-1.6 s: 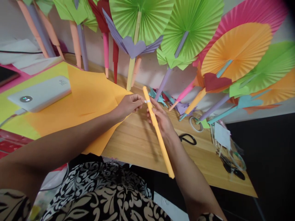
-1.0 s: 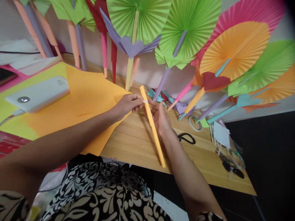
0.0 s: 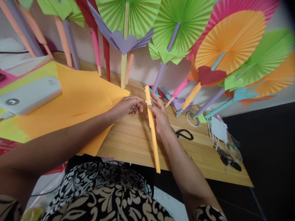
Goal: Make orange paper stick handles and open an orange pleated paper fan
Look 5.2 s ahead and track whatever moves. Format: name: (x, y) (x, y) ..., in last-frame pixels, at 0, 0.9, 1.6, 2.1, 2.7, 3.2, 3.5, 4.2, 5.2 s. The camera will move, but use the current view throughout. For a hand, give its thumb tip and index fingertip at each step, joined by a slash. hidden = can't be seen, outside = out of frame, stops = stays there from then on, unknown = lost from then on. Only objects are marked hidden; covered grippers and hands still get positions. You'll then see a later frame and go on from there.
right hand: (147, 106)/(149, 92) (145, 105)/(148, 91) (145, 106)/(147, 92) (145, 105)/(148, 91) (144, 106)/(148, 91) (145, 106)/(146, 93) (146, 107)/(144, 94) (144, 106)/(149, 91) (143, 108)/(142, 96)

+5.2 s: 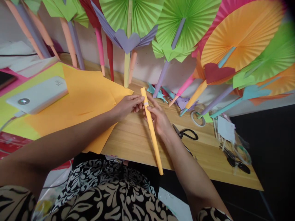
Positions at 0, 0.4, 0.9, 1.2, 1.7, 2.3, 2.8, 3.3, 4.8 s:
orange rolled paper stick: (152, 131) (149, 131) (149, 133) (149, 134) (150, 136) (151, 136) (152, 138) (150, 132) (152, 130)
left hand: (146, 98)/(143, 106) (146, 97)/(139, 104) (148, 99)/(140, 105) (148, 101)/(140, 106) (148, 102)/(141, 106) (148, 103)/(142, 107) (146, 104)/(142, 108) (143, 97)/(146, 100) (146, 104)/(144, 104)
right hand: (146, 108)/(145, 95) (149, 104)/(146, 98) (149, 103)/(150, 98) (149, 103)/(150, 98) (148, 104)/(150, 97) (148, 106)/(149, 97) (152, 102)/(155, 93) (145, 107)/(142, 106) (149, 105)/(148, 102)

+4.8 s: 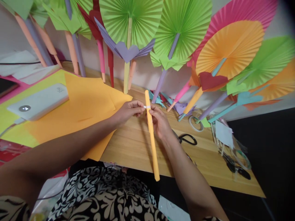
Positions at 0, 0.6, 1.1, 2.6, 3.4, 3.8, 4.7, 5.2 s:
orange rolled paper stick: (152, 135) (152, 135) (151, 135) (146, 135) (144, 135) (146, 134) (147, 137) (148, 135)
left hand: (145, 110)/(143, 110) (144, 108)/(144, 109) (145, 107)/(144, 111) (147, 110)/(144, 111) (149, 111)/(146, 111) (147, 110)/(147, 109) (144, 108)/(142, 109) (143, 104)/(143, 108)
right hand: (148, 111)/(147, 108) (149, 111)/(147, 108) (149, 110)/(147, 104) (152, 107)/(150, 110) (151, 109)/(148, 109) (150, 107)/(150, 102) (144, 111)/(151, 96) (147, 110)/(150, 97)

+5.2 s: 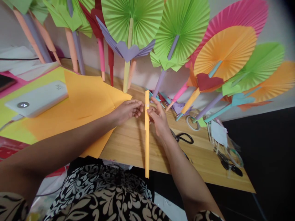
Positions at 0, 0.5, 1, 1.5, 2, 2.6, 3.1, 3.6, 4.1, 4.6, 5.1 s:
white tape backing strip: (147, 106) (144, 107) (144, 110) (144, 111) (144, 110) (144, 109) (144, 109) (145, 109) (149, 107) (147, 105) (154, 104)
left hand: (143, 103)/(143, 107) (146, 110)/(145, 111) (147, 112)/(145, 113) (147, 113)/(144, 114) (147, 113)/(144, 114) (146, 112)/(145, 112) (146, 112)/(144, 112) (145, 112)/(144, 113) (147, 111)/(147, 111) (146, 108)/(148, 109) (141, 103)/(140, 107)
right hand: (147, 109)/(149, 96) (148, 109)/(147, 104) (147, 110)/(145, 110) (147, 111)/(144, 113) (148, 110)/(145, 113) (148, 110)/(144, 111) (147, 110)/(144, 111) (149, 110)/(146, 112) (151, 107)/(150, 110) (153, 105)/(152, 108) (156, 104)/(155, 106)

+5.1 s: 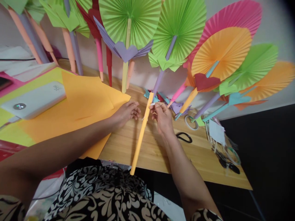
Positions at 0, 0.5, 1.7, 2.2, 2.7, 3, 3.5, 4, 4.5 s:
orange rolled paper stick: (142, 133) (139, 136) (138, 137) (137, 137) (137, 135) (135, 136) (138, 133) (141, 132) (145, 134)
left hand: (140, 103)/(139, 107) (147, 111)/(141, 108) (144, 111)/(142, 105) (142, 109)/(142, 104) (144, 108)/(141, 103) (144, 109)/(143, 104) (143, 107)/(143, 103) (143, 105)/(143, 100) (143, 108)/(144, 103)
right hand: (155, 104)/(154, 106) (150, 105)/(149, 108) (155, 103)/(155, 108) (159, 101)/(159, 107) (158, 102)/(154, 101) (153, 104)/(154, 103) (159, 102)/(157, 106) (149, 106)/(148, 103) (144, 110)/(144, 101)

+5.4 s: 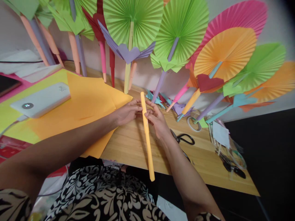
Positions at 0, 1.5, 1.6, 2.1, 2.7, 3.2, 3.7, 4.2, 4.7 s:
orange rolled paper stick: (147, 136) (155, 127) (155, 128) (154, 129) (189, 97) (175, 74) (167, 74) (160, 73) (159, 73)
stack of orange paper sheets: (84, 110) (84, 110) (84, 110) (85, 113) (86, 121) stops
left hand: (144, 109)/(146, 103) (116, 103)/(115, 98) (112, 108)/(110, 100) (100, 109)/(104, 105) (121, 137)/(125, 137) (120, 141)/(126, 139) stops
right hand: (144, 113)/(144, 103) (153, 108)/(153, 102) (153, 109)/(153, 102) (153, 109)/(152, 105) (197, 84)/(200, 79) (186, 62)/(193, 51) unknown

